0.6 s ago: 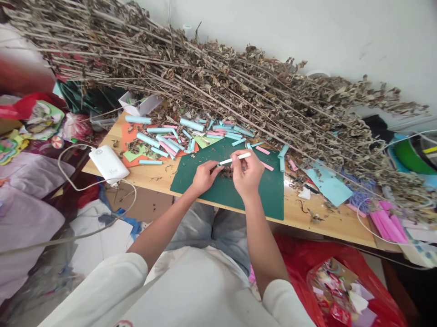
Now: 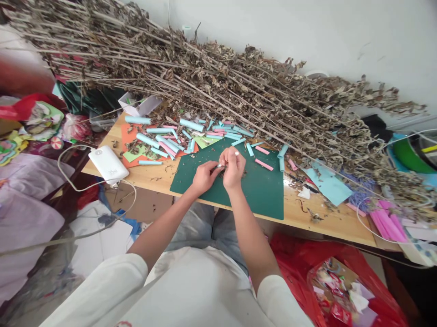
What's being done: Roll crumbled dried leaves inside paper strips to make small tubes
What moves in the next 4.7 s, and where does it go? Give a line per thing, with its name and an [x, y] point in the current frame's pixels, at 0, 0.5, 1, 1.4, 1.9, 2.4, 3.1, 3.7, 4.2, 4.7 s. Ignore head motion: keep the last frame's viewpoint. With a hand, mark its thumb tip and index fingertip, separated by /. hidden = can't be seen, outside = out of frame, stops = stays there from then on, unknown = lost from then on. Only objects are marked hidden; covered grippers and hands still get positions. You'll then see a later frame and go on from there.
thin white rod: [229, 159] [224, 159] [225, 160] [225, 160] [236, 155] [255, 162] [257, 169] stops
right hand: [234, 149]/[227, 163] [238, 138]/[229, 158] [242, 140]/[231, 159] [239, 141]/[229, 161] [264, 138]/[241, 157] [253, 163]/[250, 159] [227, 168]/[226, 166] [229, 169]/[229, 167] [232, 166]/[232, 164] [233, 165]/[235, 163]

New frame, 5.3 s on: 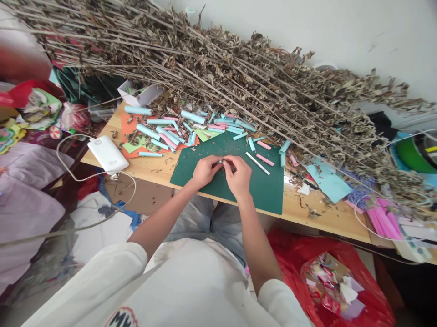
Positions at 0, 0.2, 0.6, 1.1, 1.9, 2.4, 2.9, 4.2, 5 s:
left hand: [223, 164]/[227, 160] [223, 165]/[227, 160] [221, 164]/[226, 161] [223, 163]/[226, 161] [222, 162]/[223, 162] stops
right hand: [226, 163]/[222, 159] [226, 160]/[223, 160] [218, 163]/[224, 154] [230, 164]/[227, 159] [239, 160]/[238, 160] [229, 160]/[227, 157] [225, 161]/[222, 157] [223, 163]/[219, 164] [224, 164]/[222, 159]

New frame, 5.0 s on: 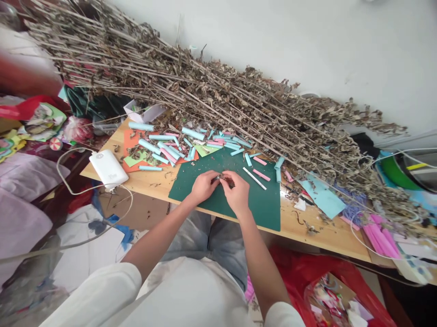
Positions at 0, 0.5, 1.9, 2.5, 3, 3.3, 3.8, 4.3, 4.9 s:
right hand: [223, 179]/[222, 175] [223, 179]/[218, 177] [222, 179]/[220, 178] [223, 178]/[224, 172] [223, 181]/[219, 180] [223, 180]/[219, 179] [222, 180]/[219, 178] [254, 178]/[255, 173] [254, 192]/[244, 171]

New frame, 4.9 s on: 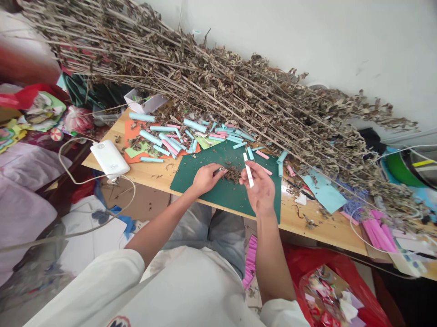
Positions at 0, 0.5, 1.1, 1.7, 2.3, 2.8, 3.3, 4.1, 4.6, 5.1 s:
thin white rod: [249, 170] [241, 171] [230, 166] [236, 161] [231, 163] [252, 159] [238, 158] [263, 162] [259, 177] [259, 177]
right hand: [255, 184]/[245, 162] [239, 170]/[232, 169] [228, 164]/[223, 167] [251, 149]/[235, 163] [237, 148]/[228, 165] [276, 144]/[253, 164] [260, 146]/[243, 163] [265, 158]/[260, 162] [243, 172]/[242, 169] [249, 171]/[247, 170]

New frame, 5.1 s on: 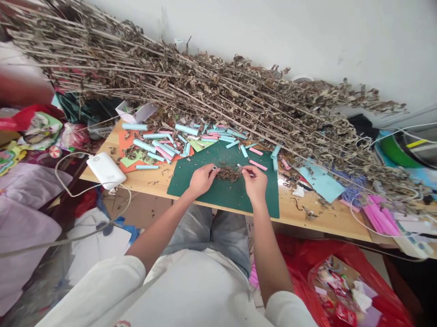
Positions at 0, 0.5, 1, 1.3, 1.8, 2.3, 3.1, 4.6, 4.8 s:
right hand: [244, 170]/[242, 169] [225, 172]/[220, 172] [223, 173]/[219, 172] [234, 168]/[232, 167] [220, 171]/[217, 169] [221, 170]/[219, 168] [219, 170]/[216, 168] [217, 171]/[215, 172] [221, 171]/[215, 172]

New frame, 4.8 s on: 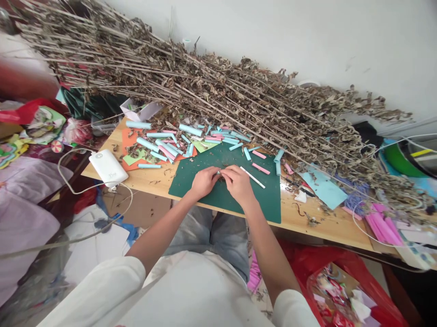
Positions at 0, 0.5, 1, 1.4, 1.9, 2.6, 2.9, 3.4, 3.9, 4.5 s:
thin white rod: [253, 177] [253, 177] [253, 177] [253, 177] [253, 177] [253, 177] [249, 177] [258, 162] [237, 165] [234, 166]
right hand: [224, 173]/[218, 173] [221, 174]/[218, 173] [218, 175]/[221, 165] [222, 171]/[221, 171] [223, 173]/[219, 173] [220, 173]/[216, 173] [242, 171]/[239, 170] [256, 160]/[256, 160] [253, 150]/[241, 168] [244, 152]/[237, 171]

